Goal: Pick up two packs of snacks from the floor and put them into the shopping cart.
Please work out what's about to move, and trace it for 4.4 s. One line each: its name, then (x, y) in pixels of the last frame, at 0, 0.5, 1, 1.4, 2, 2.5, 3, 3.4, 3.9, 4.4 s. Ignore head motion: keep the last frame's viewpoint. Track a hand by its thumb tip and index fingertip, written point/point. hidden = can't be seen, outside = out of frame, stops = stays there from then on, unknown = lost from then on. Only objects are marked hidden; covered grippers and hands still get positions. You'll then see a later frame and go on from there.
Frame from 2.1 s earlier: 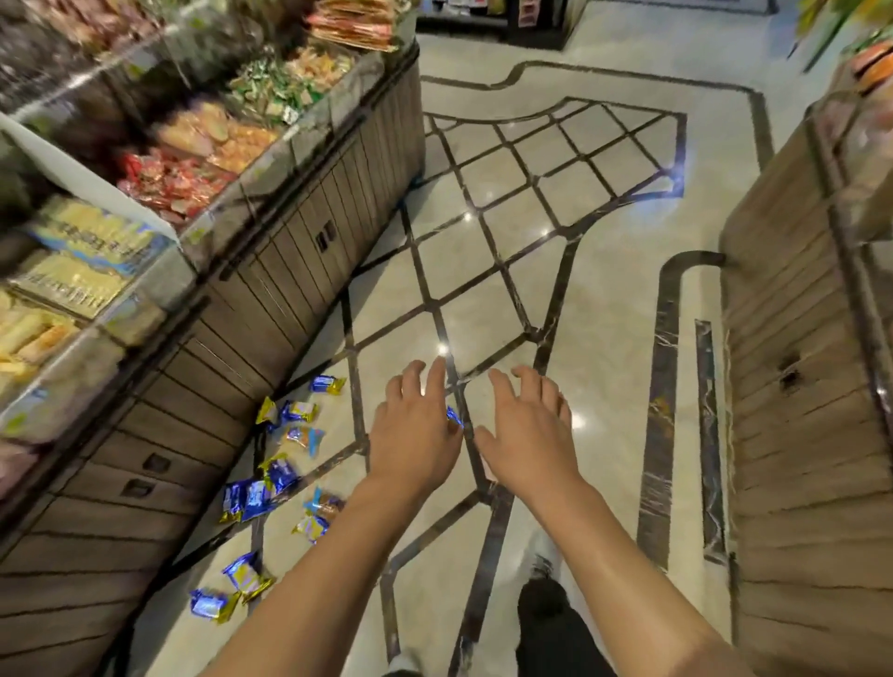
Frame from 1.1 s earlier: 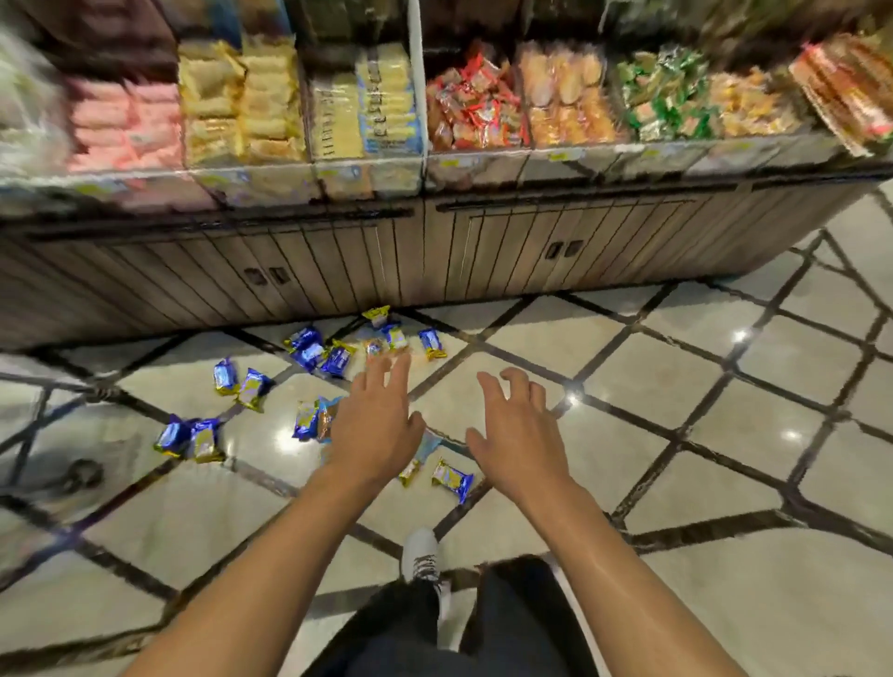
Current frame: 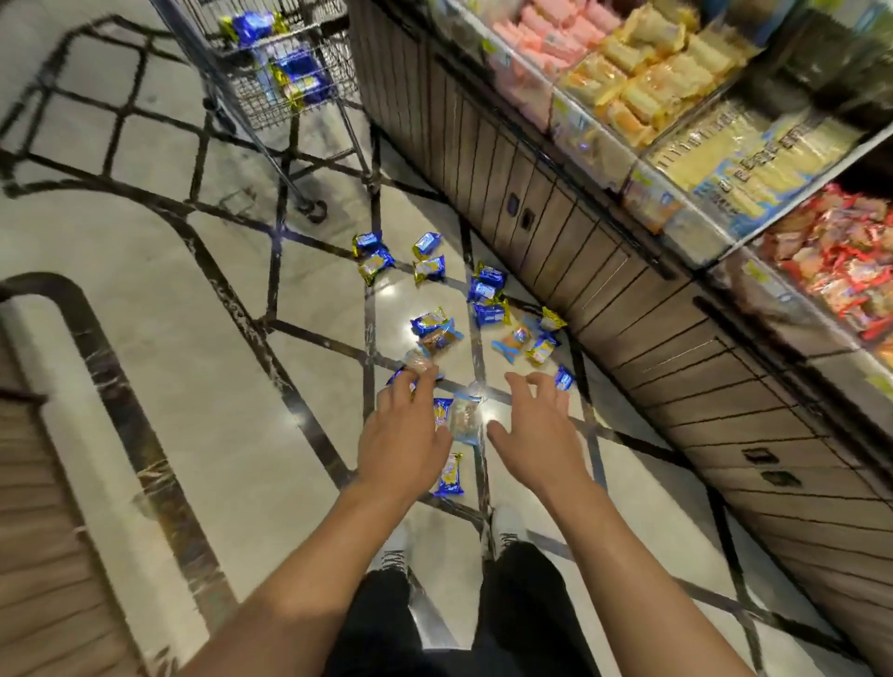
blue and gold snack pack: (449, 476) (449, 476) (449, 476) (449, 476) (439, 457) (434, 444) (393, 454) (278, 504) outside outside
clear bread pack with light blue ends: (466, 417) (466, 417) (466, 417) (466, 417) (447, 440) (441, 436) (439, 478) outside hidden outside
left hand: (440, 421)/(430, 363) (465, 445)/(444, 411) (460, 468)/(445, 446) (461, 471)/(449, 449) (447, 457)/(438, 441) (439, 439)/(432, 425) (391, 438)/(367, 412) (295, 449)/(254, 421) (41, 357)/outside outside
right hand: (491, 416)/(510, 370) (503, 421)/(497, 389) (469, 444)/(463, 421) (455, 426)/(456, 400) (453, 428)/(453, 409) (457, 433)/(448, 413) (447, 432)/(439, 387) (361, 427)/(338, 372) (97, 350)/(80, 287) outside

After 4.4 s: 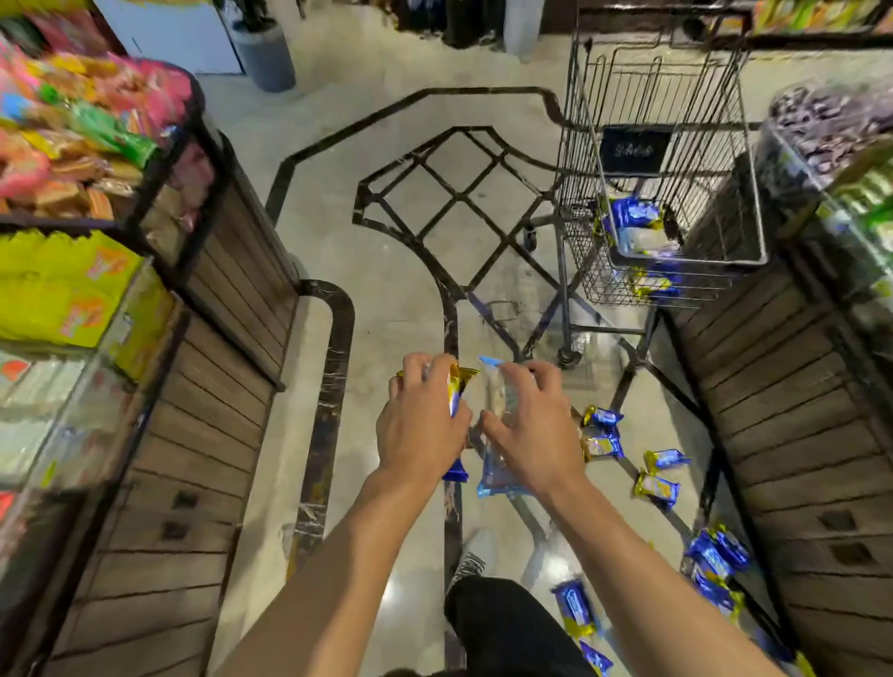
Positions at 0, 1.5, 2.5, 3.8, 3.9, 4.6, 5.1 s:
blue and gold snack pack: (453, 412) (633, 61) (663, 209) (674, 174) (674, 174) hidden hidden
clear bread pack with light blue ends: (504, 426) (628, 127) (652, 241) (661, 250) (661, 250) (661, 250) hidden
left hand: (465, 393)/(452, 354) (631, 90)/(641, 75) (665, 223)/(671, 221) (695, 172)/(735, 175) (697, 176)/(738, 185) (638, 361)/(691, 389) (735, 648)/outside
right hand: (485, 409)/(501, 363) (626, 110)/(650, 100) (659, 227)/(679, 233) (696, 186)/(741, 190) (683, 200)/(731, 208) (613, 392)/(658, 432) outside

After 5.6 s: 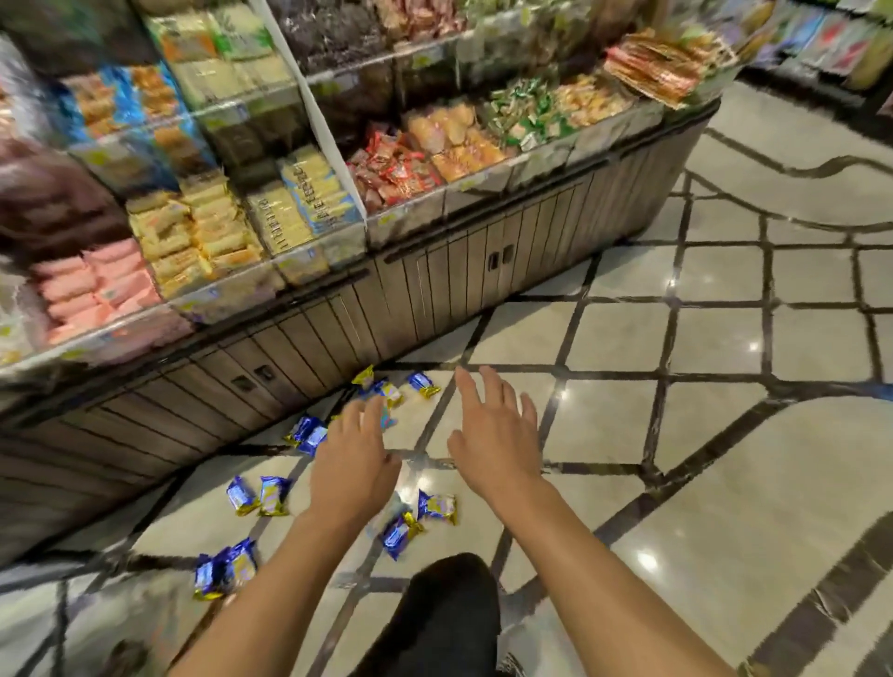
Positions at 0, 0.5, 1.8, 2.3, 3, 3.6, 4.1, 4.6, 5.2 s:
blue and gold snack pack: (389, 394) (389, 394) (389, 394) (386, 391) (381, 388) (385, 391) (379, 348) (356, 284) (392, 501)
blue and gold snack pack: (423, 384) (423, 384) (423, 384) (423, 384) (417, 387) (417, 384) (402, 339) (378, 256) (381, 447)
left hand: (394, 449)/(376, 393) (386, 369)/(354, 346) (386, 342)/(367, 338) (396, 373)/(381, 366) (391, 389)/(379, 380) (394, 392)/(384, 383) (389, 348)/(371, 339) (361, 281)/(325, 281) (403, 490)/(348, 520)
right hand: (457, 424)/(463, 361) (443, 330)/(426, 287) (406, 322)/(392, 308) (408, 374)/(396, 361) (413, 389)/(403, 378) (413, 383)/(405, 378) (397, 339)/(386, 335) (369, 263)/(343, 260) (381, 466)/(336, 481)

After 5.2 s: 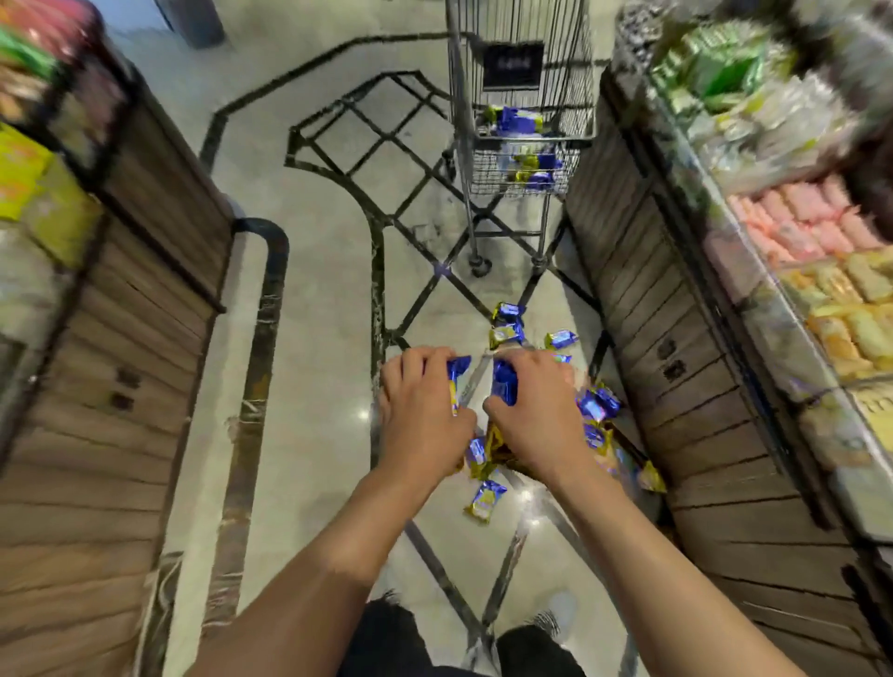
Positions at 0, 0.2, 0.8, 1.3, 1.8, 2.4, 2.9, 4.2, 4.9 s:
blue and gold snack pack: (453, 395) (348, 374) (237, 199) (234, 87) outside outside outside (548, 126) (547, 140)
blue and gold snack pack: (505, 401) (387, 379) (287, 185) (273, 68) outside outside outside (545, 143) (547, 157)
left hand: (459, 408)/(453, 353) (355, 382)/(348, 331) (247, 200)/(227, 159) (244, 89)/(224, 53) outside outside outside (546, 121)/(559, 117) (551, 132)/(562, 134)
right hand: (490, 398)/(493, 358) (387, 368)/(391, 329) (289, 187)/(294, 156) (273, 74)/(274, 50) outside outside outside (550, 131)/(565, 137) (555, 142)/(566, 150)

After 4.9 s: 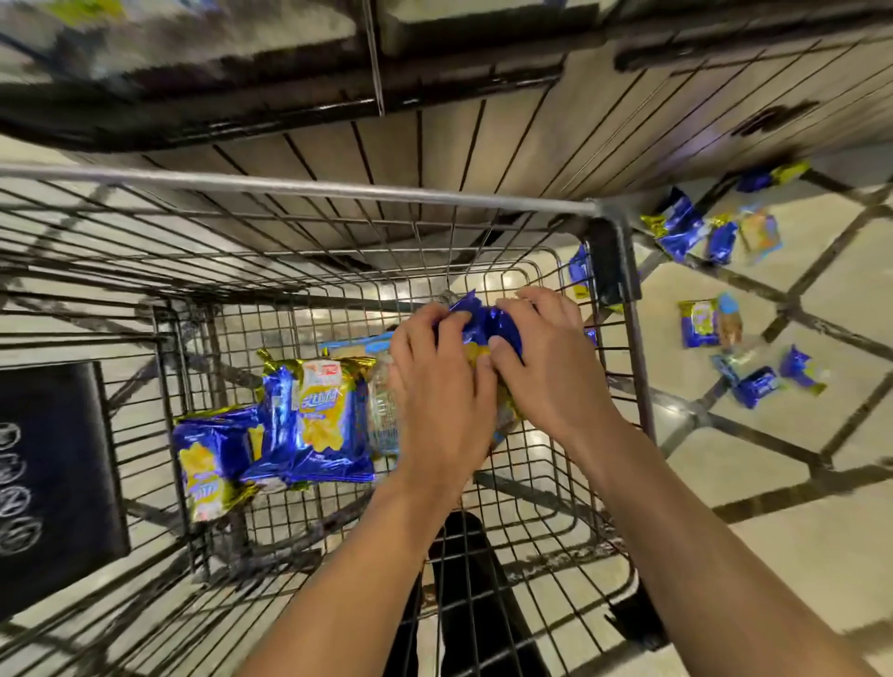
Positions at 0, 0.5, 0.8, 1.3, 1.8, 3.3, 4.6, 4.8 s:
blue and gold snack pack: (467, 356) (482, 384) stops
blue and gold snack pack: (508, 352) (539, 363) stops
left hand: (479, 354)/(466, 315) (458, 413)/(451, 325) (665, 604)/(707, 446) unknown
right hand: (498, 335)/(501, 299) (559, 384)/(567, 313) outside outside unknown

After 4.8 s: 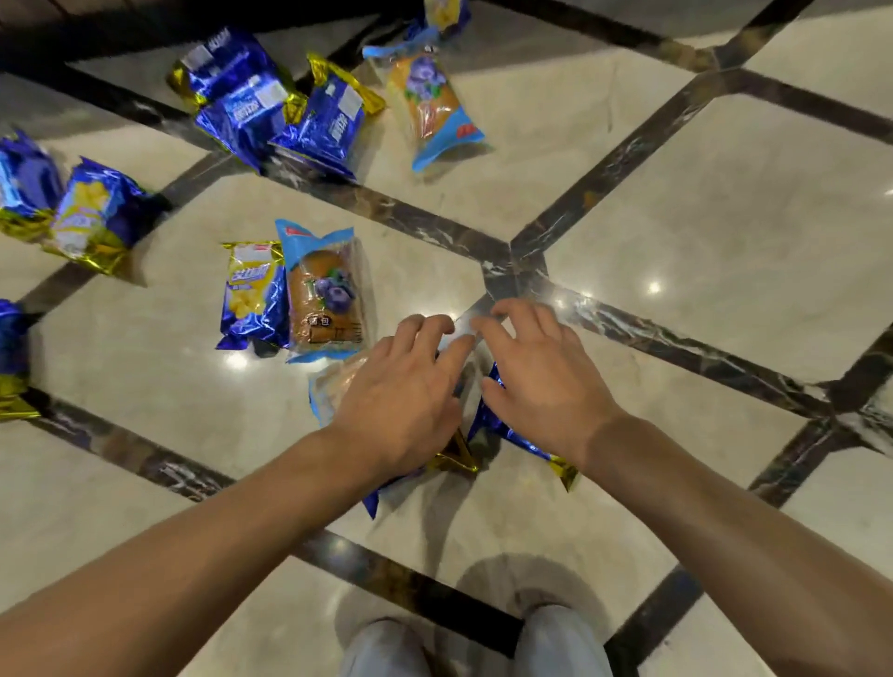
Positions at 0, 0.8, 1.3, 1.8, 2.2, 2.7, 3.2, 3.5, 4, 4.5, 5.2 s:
blue and gold snack pack: (419, 468) (417, 436) (453, 422) (462, 415) hidden hidden hidden hidden hidden hidden hidden
blue and gold snack pack: (519, 426) (524, 402) (509, 412) (515, 403) hidden hidden hidden hidden hidden hidden hidden
left hand: (453, 394)/(466, 330) (431, 460)/(470, 418) (469, 413)/(450, 376) (464, 423)/(460, 361) unknown
right hand: (485, 373)/(473, 315) (505, 422)/(484, 366) (482, 403)/(502, 341) (504, 403)/(499, 333) unknown

